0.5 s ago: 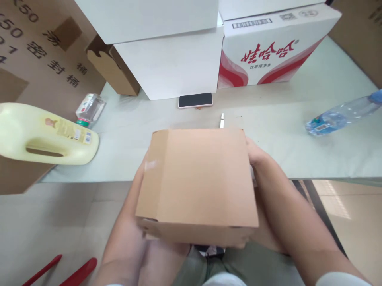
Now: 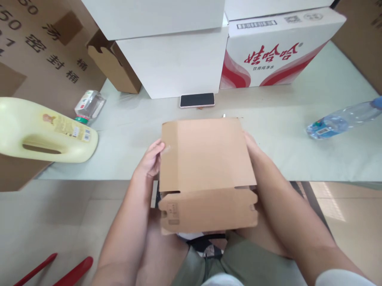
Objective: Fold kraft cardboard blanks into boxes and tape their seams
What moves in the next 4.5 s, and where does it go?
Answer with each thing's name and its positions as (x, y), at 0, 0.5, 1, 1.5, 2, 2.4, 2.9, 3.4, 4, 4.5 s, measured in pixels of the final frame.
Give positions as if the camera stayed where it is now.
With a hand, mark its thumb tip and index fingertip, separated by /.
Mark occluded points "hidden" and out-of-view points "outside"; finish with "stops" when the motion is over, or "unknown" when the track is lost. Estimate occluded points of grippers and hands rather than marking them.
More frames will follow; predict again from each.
small kraft cardboard box: (208, 173) (203, 167) (182, 133) (238, 99) (351, 31) hidden hidden hidden hidden hidden
small kraft cardboard box: (115, 65) (115, 65) (115, 65) (115, 65) (115, 65) (115, 65) (115, 65) (118, 70) (156, 149) (173, 146)
left hand: (168, 145)/(171, 141) (171, 144)/(173, 142) (143, 136)/(145, 134) (142, 138)/(148, 139) (144, 135)/(150, 138) (133, 136)/(140, 139) (106, 148)/(110, 151) (106, 148)/(108, 148) (73, 143)/(62, 138) (99, 132)/(108, 130)
right hand: (226, 132)/(228, 134) (226, 129)/(221, 135) (224, 148)/(219, 136) unknown

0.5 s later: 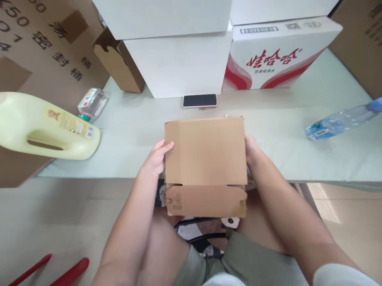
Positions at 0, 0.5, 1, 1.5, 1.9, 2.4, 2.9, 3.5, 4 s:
small kraft cardboard box: (206, 165) (186, 132) (242, 100) (346, 39) hidden hidden hidden hidden hidden
small kraft cardboard box: (120, 64) (120, 64) (120, 64) (120, 64) (120, 64) (120, 64) (123, 70) (161, 146) (176, 144)
left hand: (175, 143)/(176, 141) (146, 134)/(148, 132) (146, 136)/(152, 137) (148, 133)/(154, 136) (138, 134)/(145, 137) (111, 144)/(115, 148) (110, 145)/(112, 145) (80, 139)/(69, 133) (107, 128)/(115, 127)
right hand: (229, 128)/(224, 135) (228, 146)/(222, 135) unknown

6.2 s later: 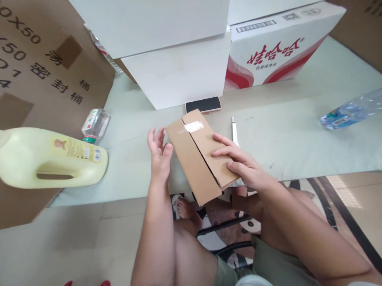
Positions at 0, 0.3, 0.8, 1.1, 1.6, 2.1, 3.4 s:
white utility knife: (235, 132) (235, 132) (242, 130) (231, 145) (227, 151) (264, 155) hidden
small kraft cardboard box: (203, 157) (199, 157) (201, 159) (203, 163) (204, 162) (208, 159) (188, 136)
left hand: (173, 144)/(163, 128) (174, 144)/(168, 133) (178, 145)/(173, 133) (193, 144)/(185, 132) (192, 145)/(185, 132) (186, 144)/(180, 132) (157, 148)/(155, 134)
right hand: (225, 163)/(212, 159) (227, 146)/(221, 141) (241, 143)/(237, 134) (232, 157)/(224, 149) (227, 159)/(215, 151) (263, 161)/(250, 151) (222, 165)/(224, 136)

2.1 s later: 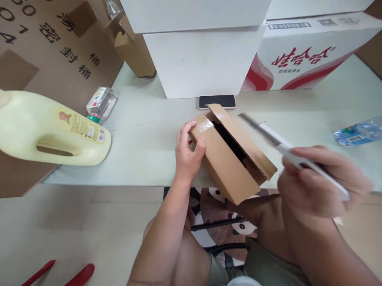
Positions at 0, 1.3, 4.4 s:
white utility knife: (295, 157) hidden (254, 125)
small kraft cardboard box: (232, 153) (208, 127) (214, 174)
left hand: (203, 136)/(196, 123) (172, 136)/(168, 121) (169, 130)/(184, 139)
right hand: (295, 163)/(284, 150) (234, 164)/(240, 134) (246, 143)/(240, 142)

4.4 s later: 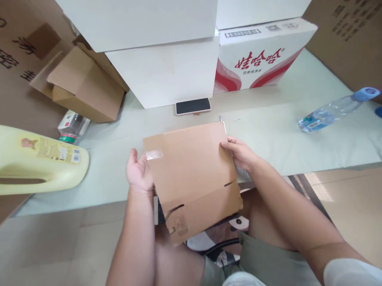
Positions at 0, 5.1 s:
small kraft cardboard box: (192, 179) (338, 50)
left hand: (139, 144)/(160, 149) (196, 236)/(195, 235)

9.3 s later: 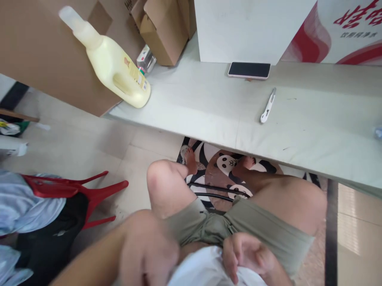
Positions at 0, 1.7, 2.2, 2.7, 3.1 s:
small kraft cardboard box: (165, 30) (151, 59) (215, 119) (227, 104) (231, 107)
right hand: (262, 265)/(239, 264) (169, 62)/(170, 43) (248, 108)/(245, 105) (275, 114)/(257, 101) (263, 114)/(264, 106)

